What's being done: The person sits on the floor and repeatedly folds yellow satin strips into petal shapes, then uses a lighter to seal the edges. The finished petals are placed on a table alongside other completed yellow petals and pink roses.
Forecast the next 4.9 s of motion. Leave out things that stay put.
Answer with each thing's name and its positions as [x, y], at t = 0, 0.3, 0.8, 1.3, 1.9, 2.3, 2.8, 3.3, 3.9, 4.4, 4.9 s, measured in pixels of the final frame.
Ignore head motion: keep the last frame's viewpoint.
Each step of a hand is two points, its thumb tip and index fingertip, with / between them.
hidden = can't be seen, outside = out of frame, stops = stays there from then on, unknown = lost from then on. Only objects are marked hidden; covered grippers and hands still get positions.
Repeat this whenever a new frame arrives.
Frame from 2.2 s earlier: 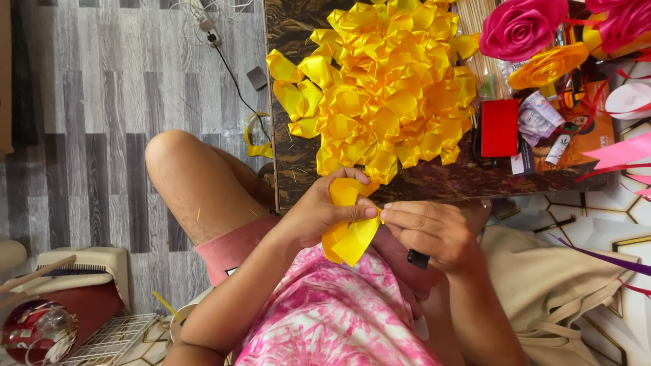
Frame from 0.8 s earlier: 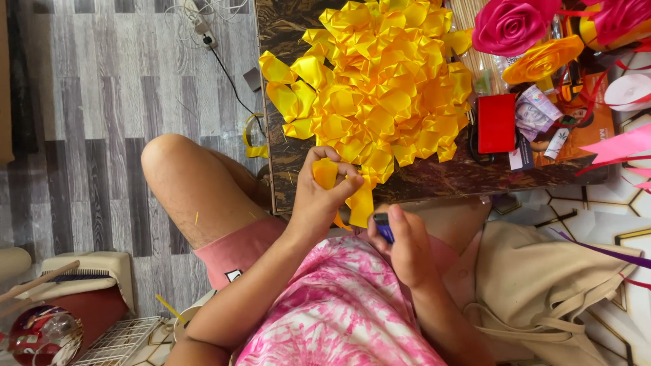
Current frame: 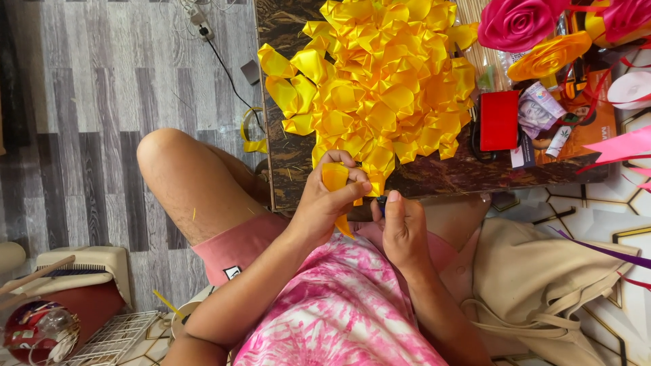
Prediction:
blue lighter: [382, 205] [382, 205] [413, 212] [420, 207] [432, 208] [423, 229] [423, 206] [424, 224] [419, 242] [423, 208] [424, 205]
yellow satin strip: [374, 184] [374, 185] [370, 205] [366, 223] [375, 194] [366, 180] [370, 170] [363, 172] [369, 181] [373, 187] [383, 186]
bunch of yellow satin strips: [335, 180] [335, 181] [330, 179] [331, 186] [341, 195] [335, 189] [335, 187] [331, 182] [335, 187] [336, 190] [340, 194]
left hand: [371, 188]/[355, 163] [371, 187]/[354, 163] [366, 184]/[350, 161] [372, 199]/[355, 172] [383, 206]/[375, 193] [367, 187]/[364, 176] [375, 194]/[359, 168] [369, 190]/[353, 168] [373, 202]/[357, 171] [375, 214]/[364, 177] [377, 219]/[367, 176]
right hand: [394, 189]/[371, 219] [393, 190]/[370, 219] [405, 204]/[395, 229] [371, 199]/[409, 218] [384, 194]/[415, 218] [379, 201]/[406, 232] [378, 191]/[410, 215] [376, 204]/[406, 230] [378, 209]/[403, 235] [377, 205]/[410, 216] [378, 205]/[411, 213]

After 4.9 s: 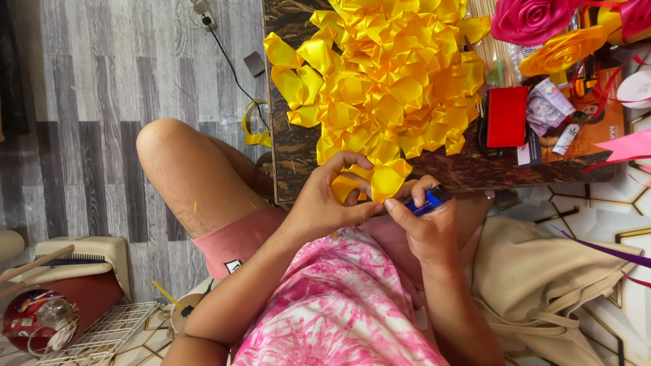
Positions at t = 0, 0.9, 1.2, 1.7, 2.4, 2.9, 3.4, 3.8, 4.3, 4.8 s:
blue lighter: [429, 200] [396, 210] [394, 213] [393, 209] [401, 209] [433, 206] [454, 164] [416, 191] [446, 200] [440, 204]
yellow satin strip: [389, 180] [387, 196] [391, 197] [390, 191] [391, 188] [392, 184] [405, 150] hidden hidden hidden
yellow satin strip: hidden hidden hidden hidden hidden hidden hidden hidden [374, 197] [378, 237]
bunch of yellow satin strips: [345, 187] [347, 186] [348, 185] [346, 182] [345, 181] [346, 181] [341, 205] [344, 207] [343, 217] [356, 198]
left hand: [382, 213]/[373, 170] [375, 223]/[375, 175] [373, 221]/[375, 175] [374, 217]/[372, 172] [374, 208]/[370, 167] [375, 212]/[367, 171] [374, 201]/[369, 182] [365, 172]/[375, 179] [369, 179]/[375, 178] [391, 210]/[387, 181]
right hand: [383, 200]/[416, 208] [404, 204]/[403, 229] [404, 197]/[414, 230] [405, 195]/[409, 228] [416, 201]/[396, 227] [390, 200]/[424, 217] [412, 155]/[438, 170] [369, 184]/[397, 200] [403, 188]/[434, 209] [394, 202]/[425, 217]

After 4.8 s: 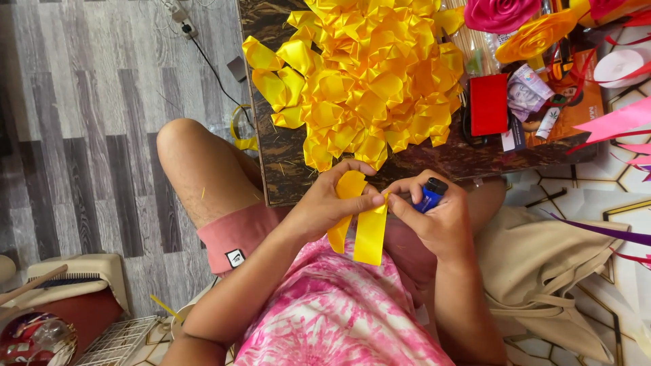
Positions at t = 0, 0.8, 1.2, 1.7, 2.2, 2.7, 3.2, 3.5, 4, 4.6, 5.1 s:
blue lighter: [429, 195] [426, 194] [433, 219] [418, 251] [417, 248] [391, 213] [388, 205] [389, 205] [389, 204] [419, 205] [423, 205]
yellow satin strip: [371, 232] [362, 232] [364, 228] [365, 233] [371, 234] [379, 186] [374, 193] [374, 194] [375, 197] [381, 209] [378, 205]
bunch of yellow satin strips: [347, 195] [345, 190] [344, 187] [345, 189] [347, 187] [336, 172] stops
left hand: [382, 204]/[376, 176] [377, 215]/[376, 178] [379, 205]/[374, 172] [381, 204]/[374, 179] [378, 203]/[370, 176] [374, 179]/[355, 157] [377, 186]/[363, 162] [378, 188]/[365, 162] [378, 189]/[363, 165] [381, 190]/[365, 165] [376, 183]/[359, 159]
right hand: [384, 196]/[415, 209] [380, 198]/[413, 205] [383, 201]/[417, 225] [388, 207]/[402, 229] [385, 207]/[403, 229] [404, 196]/[378, 224] [401, 188]/[379, 218] [402, 187]/[379, 217] [404, 187]/[381, 217] [378, 197]/[408, 211] [381, 201]/[413, 216]

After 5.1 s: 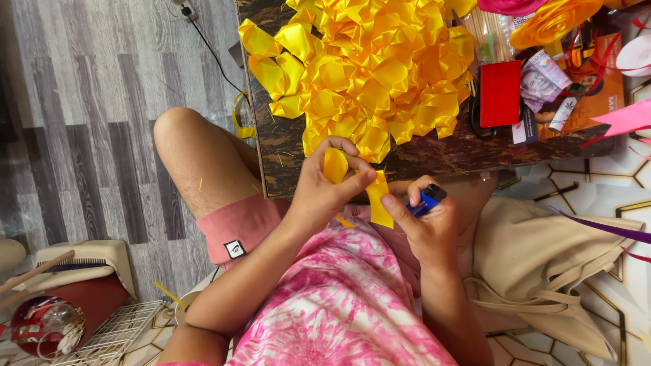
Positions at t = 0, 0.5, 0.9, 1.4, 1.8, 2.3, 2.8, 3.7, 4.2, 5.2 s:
blue lighter: [426, 200] [431, 233] [437, 208] [429, 202] [425, 207] [422, 239] [429, 218] [427, 195] [419, 204] [393, 207]
yellow satin strip: [379, 199] [376, 181] [372, 171] [382, 162] [378, 160] [373, 165] [378, 165] [387, 175] [384, 179] [384, 189]
bunch of yellow satin strips: [335, 168] [340, 173] [341, 174] [345, 172] [342, 169] [340, 169] [343, 172] [350, 177] [347, 175] [349, 183]
left hand: [377, 176]/[360, 151] [380, 176]/[374, 161] [378, 179]/[373, 169] [384, 188]/[369, 158] [382, 186]/[365, 155] [378, 182]/[362, 153] [381, 190]/[366, 158] [385, 205]/[378, 160] [374, 206]/[369, 158] [375, 216]/[377, 166]
right hand: [383, 196]/[415, 211] [396, 203]/[418, 230] [393, 191]/[423, 216] [387, 190]/[418, 211] [378, 193]/[410, 215] [389, 199]/[406, 225] [389, 194]/[412, 218] [383, 198]/[416, 204] [436, 194]/[406, 202] [403, 186]/[415, 219]

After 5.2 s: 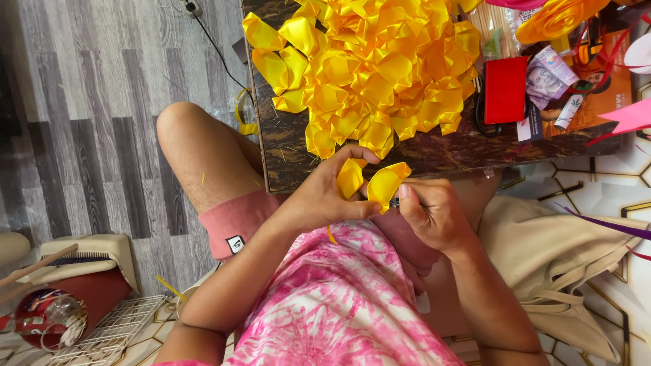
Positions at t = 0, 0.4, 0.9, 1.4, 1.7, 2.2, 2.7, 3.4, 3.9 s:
blue lighter: [395, 202] [393, 202] [421, 192] [434, 193] [435, 183] [428, 175] [421, 186] [455, 180] [428, 185]
yellow satin strip: [387, 184] [387, 181] [385, 174] [389, 174] [385, 179] [472, 28] stops
yellow satin strip: hidden hidden hidden hidden hidden hidden [361, 189] [385, 190] [373, 218]
bunch of yellow satin strips: [351, 178] [351, 175] [349, 170] [348, 170] [348, 175] [347, 201] [350, 215] [338, 201] [346, 185]
left hand: [376, 211]/[379, 162] [377, 208]/[379, 158] [377, 203]/[375, 153] [376, 203]/[372, 156] [377, 203]/[375, 163] [362, 158]/[377, 175] [386, 176]/[395, 189] [367, 172]/[374, 171] [382, 191]/[373, 168]
right hand: [405, 181]/[417, 214] [403, 181]/[415, 214] [420, 194]/[407, 209] [396, 191]/[427, 203] [393, 182]/[423, 189] [382, 173]/[410, 178] [377, 182]/[408, 192] [412, 185]/[443, 192] [395, 183]/[413, 190]

